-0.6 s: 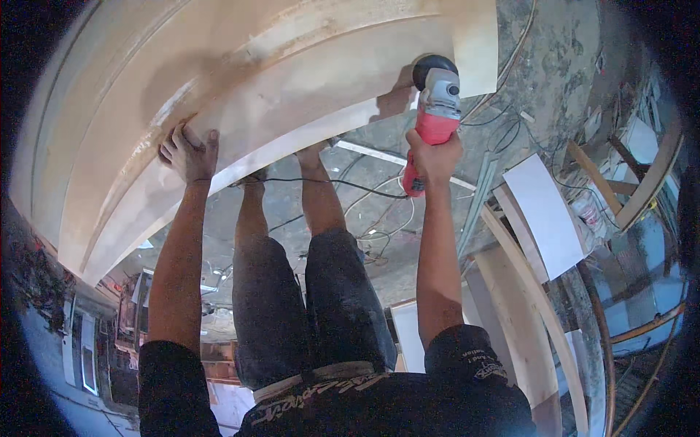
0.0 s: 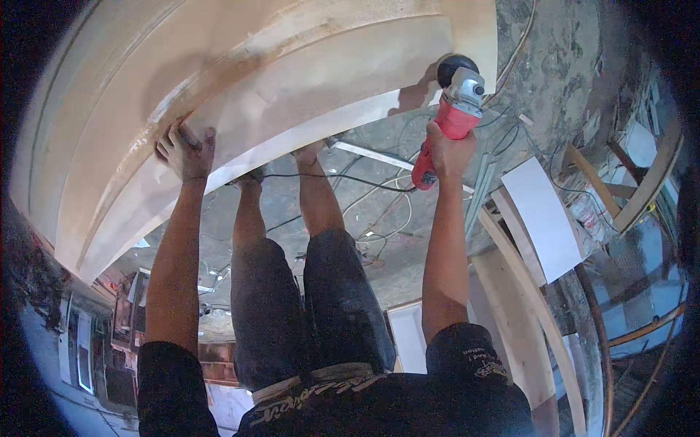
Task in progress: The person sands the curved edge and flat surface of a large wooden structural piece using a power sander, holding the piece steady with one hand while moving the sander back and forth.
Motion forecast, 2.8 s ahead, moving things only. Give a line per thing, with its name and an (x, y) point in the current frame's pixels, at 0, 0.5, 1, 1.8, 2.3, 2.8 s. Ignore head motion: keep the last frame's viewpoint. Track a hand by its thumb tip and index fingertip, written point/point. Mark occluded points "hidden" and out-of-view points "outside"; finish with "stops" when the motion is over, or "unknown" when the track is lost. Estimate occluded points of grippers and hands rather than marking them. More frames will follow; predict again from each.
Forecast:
red and silver power sander: (456, 116) (464, 112) (461, 119) (394, 117) (289, 150) (214, 189)
left hand: (211, 124)/(178, 117) (212, 122)/(177, 115) (214, 121)/(180, 112) (219, 150)/(197, 122) (151, 208)/(127, 199) (119, 216)/(101, 216)
right hand: (428, 120)/(445, 119) (438, 116)/(449, 115) (435, 123)/(449, 122) (372, 131)/(391, 126) (272, 167)/(290, 151) (208, 205)/(218, 188)

